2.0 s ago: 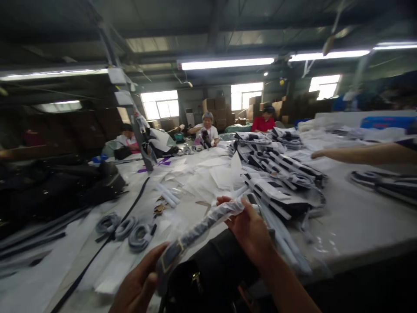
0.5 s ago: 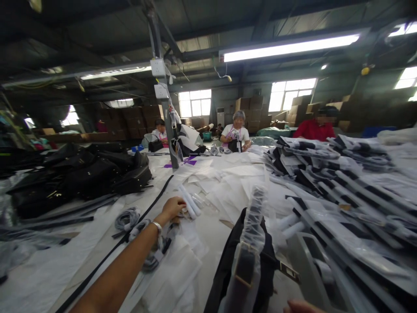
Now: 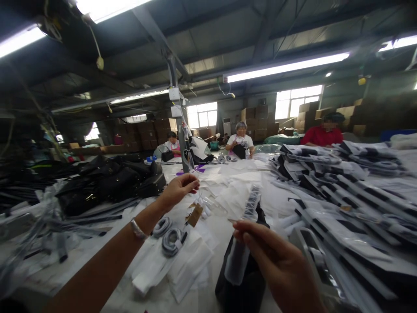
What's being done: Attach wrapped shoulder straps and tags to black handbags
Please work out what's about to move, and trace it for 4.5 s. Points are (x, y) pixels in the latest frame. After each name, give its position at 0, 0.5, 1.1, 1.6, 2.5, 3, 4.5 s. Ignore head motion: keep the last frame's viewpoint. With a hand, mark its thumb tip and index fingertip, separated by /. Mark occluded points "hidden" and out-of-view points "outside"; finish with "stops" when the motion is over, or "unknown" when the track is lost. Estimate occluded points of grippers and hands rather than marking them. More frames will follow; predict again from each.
brown hang tag with string: (195, 215) (211, 301) (225, 302) (241, 298) (249, 293) (255, 285) (268, 296)
left hand: (201, 183)/(199, 184) (215, 208)/(213, 210) (231, 219)/(229, 218) (228, 217)/(225, 215) (238, 236)/(235, 236) (244, 278)/(236, 265) (255, 294)/(250, 265)
right hand: (245, 238)/(237, 225) (223, 261)/(217, 256) (234, 289)/(229, 255) (236, 304)/(229, 302) (254, 298)/(254, 301) (261, 295)/(256, 291) (274, 293)/(264, 291)

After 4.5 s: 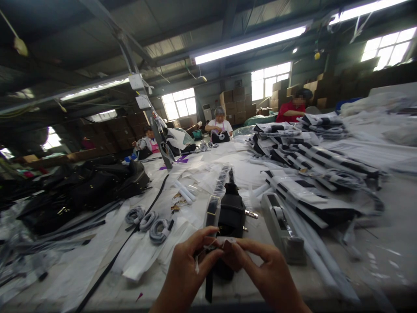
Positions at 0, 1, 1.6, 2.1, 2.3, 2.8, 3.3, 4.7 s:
brown hang tag with string: (229, 250) (230, 256) (239, 257) (238, 233) (227, 218) (225, 222) (220, 257) (204, 250)
left hand: (220, 251)/(217, 231) (225, 251)/(223, 242) (211, 230)/(212, 226) (206, 216)/(208, 217) (220, 224)/(222, 221) (209, 214)/(212, 211) (195, 228)/(199, 223) (196, 259)/(200, 260)
right hand: (233, 246)/(226, 247) (238, 259)/(228, 243) (244, 267)/(230, 254) (237, 234)/(232, 238) (226, 219)/(222, 222) (228, 223)/(224, 224) (220, 261)/(219, 272) (198, 257)/(197, 266)

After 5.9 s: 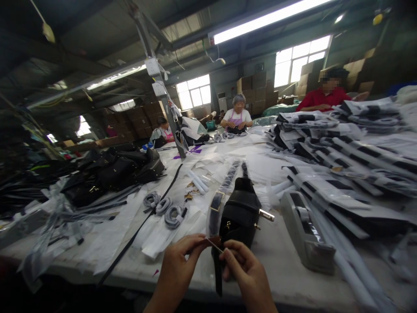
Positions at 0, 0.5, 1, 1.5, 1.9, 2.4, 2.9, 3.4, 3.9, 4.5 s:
black handbag with wrapped strap: (238, 219) (238, 219) (238, 222) (236, 230) (235, 226) (230, 236) (235, 232) (236, 230) (239, 236) (240, 237)
brown hang tag with string: (216, 246) (208, 269) (200, 275) (230, 287) (244, 258) hidden hidden hidden hidden hidden
translucent plastic sleeve: hidden hidden hidden hidden hidden hidden hidden hidden (179, 236) (187, 239)
left hand: (208, 243)/(212, 241) (209, 276)/(209, 259) (203, 278)/(204, 270) (234, 308)/(242, 305) (219, 279)/(216, 267) (209, 298)/(219, 295) (178, 236)/(183, 233) (175, 239)/(175, 241) (176, 235)/(174, 239) (183, 238)/(184, 231)
right hand: (224, 249)/(223, 247) (225, 240)/(225, 230) (217, 236)/(216, 232) (228, 277)/(227, 271) (244, 258)/(243, 249) (221, 289)/(218, 287) (219, 266)/(214, 267) (219, 266)/(213, 269) (218, 267)/(212, 269) (218, 268)/(209, 270)

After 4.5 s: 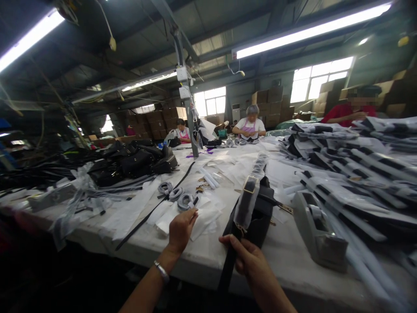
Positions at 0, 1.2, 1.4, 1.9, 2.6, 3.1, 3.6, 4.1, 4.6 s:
translucent plastic sleeve: (199, 219) (212, 259) (206, 272) (192, 310) outside outside (203, 312) (227, 266) (230, 258)
left hand: (196, 217)/(197, 212) (223, 235)/(226, 234) (216, 240)/(218, 245) (204, 294)/(199, 294) (208, 305)/(207, 300) (213, 291)/(215, 291) (216, 280)/(218, 280) (233, 232)/(236, 233) (231, 232)/(233, 231)
right hand: (230, 236)/(221, 242) (229, 238)/(226, 253) (232, 238)/(225, 244) (236, 235)/(230, 234) (235, 237)/(230, 235) (237, 237)/(230, 235) (235, 238)/(228, 237) (240, 239)/(236, 257) (236, 235)/(238, 252)

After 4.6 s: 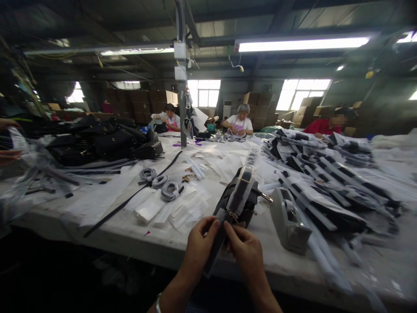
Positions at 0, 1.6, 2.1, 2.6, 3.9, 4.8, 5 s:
translucent plastic sleeve: (216, 243) hidden hidden (216, 237) (216, 248) (211, 254) (218, 237)
right hand: (224, 222)/(223, 238) (220, 219)/(220, 225) unknown

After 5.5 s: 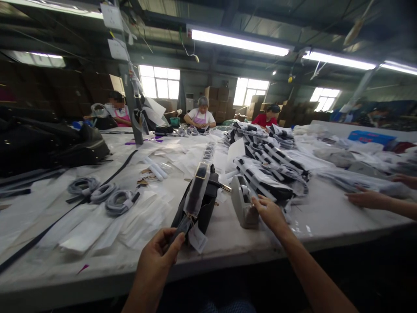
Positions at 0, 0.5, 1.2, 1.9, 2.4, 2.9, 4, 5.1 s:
black handbag with wrapped strap: (199, 202) (197, 202) (196, 201) (193, 199) (191, 198) (193, 200) (192, 201) (186, 196)
translucent plastic sleeve: (179, 235) (176, 233) (175, 233) (174, 238) (171, 243) (165, 254) (174, 245) (168, 243)
left hand: (187, 232)/(182, 234) (185, 232)/(179, 234) (185, 233)/(179, 235) (182, 234)/(181, 233) (175, 228)/(178, 236) (176, 230)/(172, 246) (177, 233)/(179, 251) (178, 232)/(181, 248)
right hand: (252, 198)/(253, 203) (256, 202)/(254, 203) (254, 216)/(253, 220) (178, 233)/(181, 248) (179, 228)/(182, 243) (176, 237)/(175, 239) (185, 251)/(181, 256) (174, 227)/(158, 233)

